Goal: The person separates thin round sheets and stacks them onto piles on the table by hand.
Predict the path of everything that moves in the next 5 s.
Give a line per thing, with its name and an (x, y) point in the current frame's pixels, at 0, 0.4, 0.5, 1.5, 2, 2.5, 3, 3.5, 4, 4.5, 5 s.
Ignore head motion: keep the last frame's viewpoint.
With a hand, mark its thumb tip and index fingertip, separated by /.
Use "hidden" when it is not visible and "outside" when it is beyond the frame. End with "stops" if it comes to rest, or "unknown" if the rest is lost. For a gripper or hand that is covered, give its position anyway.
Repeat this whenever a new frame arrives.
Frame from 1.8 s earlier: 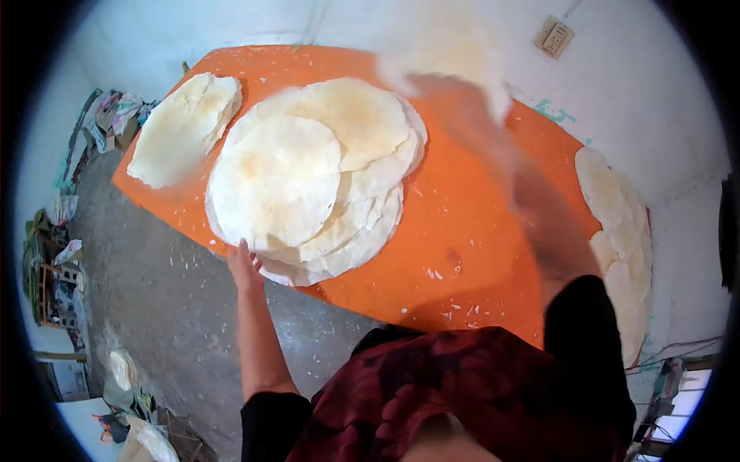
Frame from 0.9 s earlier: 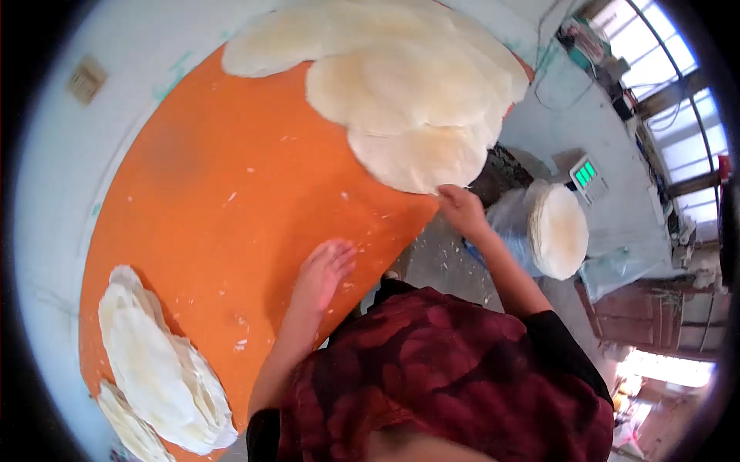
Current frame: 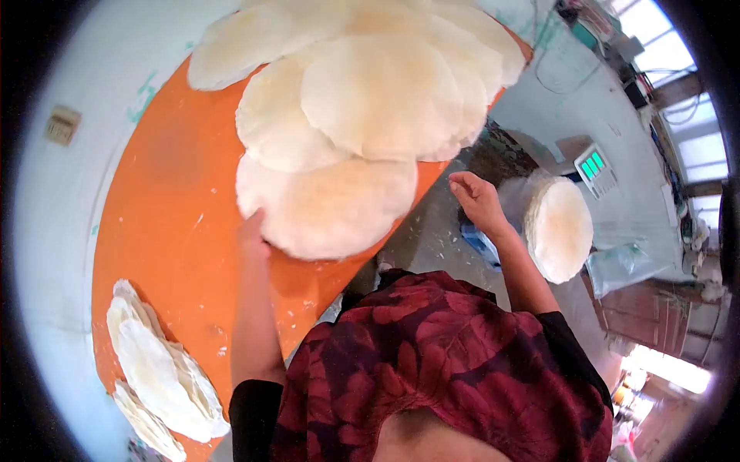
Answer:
thin round pale sheet: (327, 202) (244, 316) (245, 321) (216, 349) (216, 349) (216, 349) (216, 349) (216, 349) (216, 349) (206, 340) (198, 336)
thin round pale sheet: (291, 115) (198, 237) (194, 244) (164, 289) (177, 269) (178, 304) (175, 295) (205, 277) (121, 344) (150, 380) (150, 380)
thin round pale sheet: (382, 96) (270, 197) (264, 199) (120, 308) (137, 371) (137, 371) (137, 371) (137, 371) hidden hidden hidden
left hand: (263, 208)/(263, 204) (198, 338)/(201, 334) (199, 344)/(200, 340) (122, 373)/(117, 362) (194, 348)/(200, 341) (181, 341)/(189, 331) (188, 308)/(189, 313) (177, 305)/(181, 297) (110, 400)/(109, 396) (215, 385)/(216, 381) (203, 375)/(205, 364)
right hand: (453, 187)/(453, 179) (288, 277)/(269, 253) (285, 282)/(265, 261) (227, 333)/(223, 317) (230, 284)/(220, 278) (208, 333)/(209, 331) (142, 329)/(133, 325) (238, 341)/(234, 329) (228, 336)/(221, 322) (241, 353)/(231, 341) (241, 374)/(220, 354)

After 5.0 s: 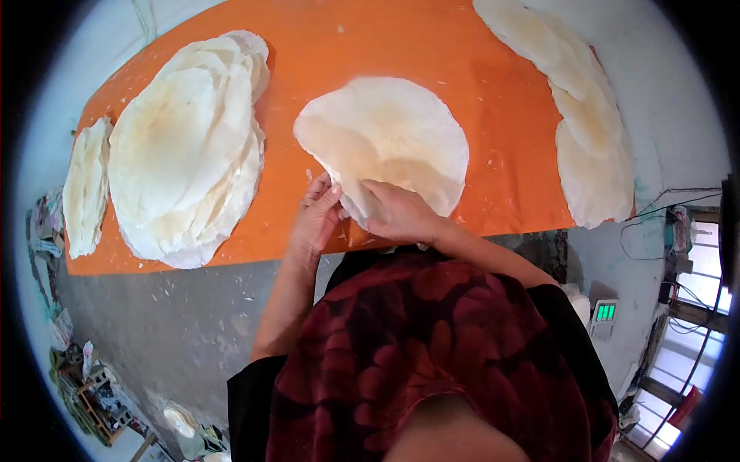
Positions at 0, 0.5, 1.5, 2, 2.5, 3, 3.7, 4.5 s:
thin round pale sheet: (387, 144) (380, 150) (378, 135) (397, 134) (167, 56) (178, 108) stops
thin round pale sheet: hidden hidden hidden hidden hidden (592, 177) (597, 166) (535, 159)
thin round pale sheet: hidden hidden hidden hidden hidden hidden (582, 167) (515, 170)
left hand: (335, 181)/(340, 174) (334, 190)/(339, 187) (291, 182)/(317, 168) (335, 100)/(334, 101) (127, 130)/(134, 124) (305, 151)/(318, 156) (557, 173)/(551, 176) (509, 154)/(512, 160)
right hand: (373, 221)/(369, 182) (402, 155)/(405, 157) (473, 161)/(462, 150) (486, 169)/(492, 150) (487, 172)/(490, 152) (544, 190)/(552, 182) (579, 180)/(578, 180) (519, 173)/(527, 148)

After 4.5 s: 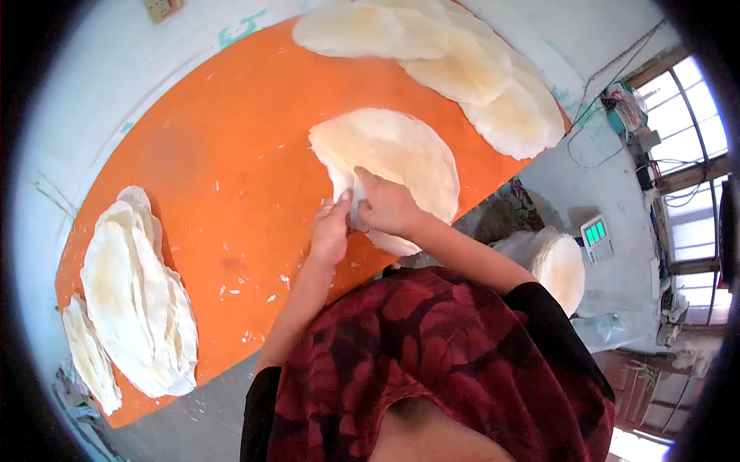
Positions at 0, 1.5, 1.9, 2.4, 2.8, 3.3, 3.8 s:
thin round pale sheet: (387, 167) (296, 176) stops
thin round pale sheet: (387, 182) (242, 244) (237, 251) stops
thin round pale sheet: (347, 30) (347, 30) (348, 31) (350, 22) (353, 119) (353, 150) (227, 195)
thin round pale sheet: hidden hidden (353, 23) (353, 16) (351, 116) (359, 123) (395, 31)
thin round pale sheet: hidden (417, 34) (417, 34) (417, 34) (440, 106) (421, 149) (421, 149)
thin round pale sheet: hidden hidden hidden hidden (440, 85) (420, 146) (420, 146)
left hand: (341, 192)/(355, 190) (320, 266)/(298, 257) (352, 280)/(335, 279) (354, 237)/(344, 235) (347, 161)/(347, 160) (314, 155)/(315, 160) (195, 253)/(197, 248)
right hand: (363, 202)/(362, 169) (407, 89)/(404, 76) (381, 55)/(374, 40) (373, 34)/(370, 32) (412, 156)/(408, 148) (394, 108)/(388, 111) outside

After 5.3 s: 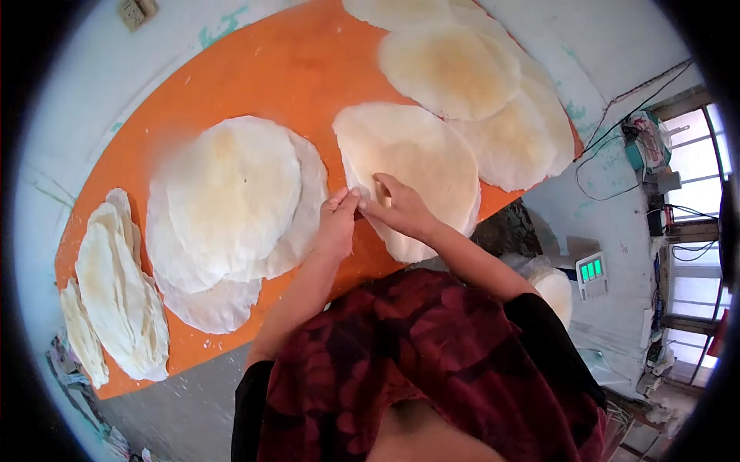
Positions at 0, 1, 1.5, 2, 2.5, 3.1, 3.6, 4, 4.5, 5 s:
thin round pale sheet: (413, 179) (205, 228) (213, 255) (218, 299) stops
thin round pale sheet: (407, 164) (392, 70) (180, 83) (209, 182) (209, 182) (209, 182) (209, 182) (209, 182) hidden hidden
thin round pale sheet: (449, 69) (449, 69) (449, 69) (449, 69) (449, 65) (426, 111) (313, 133) (175, 220) (184, 226) (184, 226)
thin round pale sheet: hidden hidden hidden (440, 65) (456, 59) (431, 98) (438, 32) outside (266, 140) (266, 140)
left hand: (355, 190)/(361, 187) (174, 291)/(176, 287) (206, 325)/(206, 319) (231, 339)/(235, 343) (335, 280)/(339, 282) (390, 152)/(385, 145) (252, 166)/(263, 161) (187, 266)/(192, 255) (244, 286)/(258, 279) (341, 239)/(353, 239)
right hand: (368, 204)/(379, 177) (457, 15)/(454, 21) (189, 155)/(189, 137) (368, 157)/(369, 138) (456, 115)/(456, 96) (422, 126)/(421, 128) (492, 25)/(487, 33) (275, 35)/(278, 26) (370, 157)/(366, 138) (478, 105)/(483, 86)

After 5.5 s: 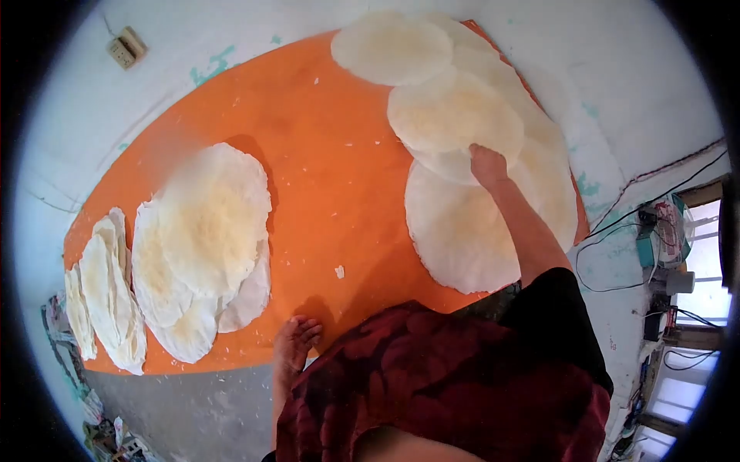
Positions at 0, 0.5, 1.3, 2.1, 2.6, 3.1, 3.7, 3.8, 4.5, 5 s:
thin round pale sheet: (454, 121) (403, 152) (421, 207) (516, 212) (361, 162) (203, 275) (243, 274) stops
thin round pale sheet: (453, 139) (375, 223) (374, 239) (377, 239) (162, 255) (156, 281) hidden hidden hidden hidden
thin round pale sheet: hidden hidden hidden hidden hidden (381, 286) (473, 229) (476, 227) (475, 227) (209, 200)
thin round pale sheet: hidden hidden hidden hidden hidden (380, 284) (478, 223) (481, 221) (509, 198) (392, 117)
left hand: (292, 318)/(303, 320) (307, 254)/(314, 258) (313, 206)/(295, 177) (341, 187)/(341, 179) (156, 313)/(158, 307) (187, 339)/(203, 334) (302, 316)/(309, 320) (327, 305)/(335, 308) (444, 210)/(444, 215) (162, 242)/(170, 237)
right hand: (476, 157)/(475, 153) (456, 123)/(454, 135) (486, 238)/(479, 226) (591, 248)/(583, 239) (285, 103)/(286, 89) (231, 336)/(214, 311) (457, 269)/(462, 250) (464, 265)/(468, 250) (529, 246)/(525, 241) (477, 101)/(464, 86)

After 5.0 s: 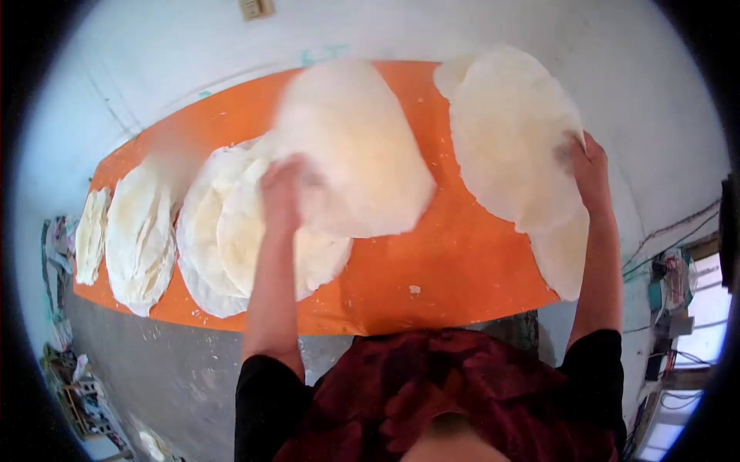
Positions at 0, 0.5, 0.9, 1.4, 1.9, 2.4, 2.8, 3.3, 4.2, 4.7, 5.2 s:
thin round pale sheet: (353, 150) (227, 221) (231, 247) (231, 247) (231, 247) (231, 247) (231, 247) (231, 247) hidden hidden hidden
thin round pale sheet: (515, 139) (270, 127) (269, 177) stops
thin round pale sheet: (480, 92) (480, 92) (480, 92) (482, 91) (471, 88) (475, 245) (488, 249) (491, 260) (471, 200) (488, 197) (529, 199)
thin round pale sheet: hidden hidden hidden (485, 90) (471, 89) (473, 247) (485, 252) (465, 262) (465, 247) (483, 243) (516, 243)
thin round pale sheet: hidden hidden (565, 238) (565, 238) (565, 238) (565, 238) (565, 238) (565, 238) (565, 238) (560, 241) (587, 213)
left hand: (298, 163)/(305, 164) (228, 274)/(234, 271) (352, 263)/(357, 266) (424, 234)/(417, 205) (424, 228)/(416, 203) (389, 236)/(388, 234) (432, 234)/(436, 235) (424, 256)/(425, 248) (419, 258)/(411, 234) (479, 283)/(482, 254) (563, 251)/(549, 238)
right hand: (573, 140)/(565, 131) (276, 174)/(269, 164) (356, 181)/(359, 167) (502, 125)/(497, 126) (476, 112)/(478, 117) (532, 197)/(533, 194) (437, 249)/(452, 234) (474, 255)/(472, 253) (448, 254)/(449, 235) (551, 276)/(555, 259) (603, 244)/(599, 244)

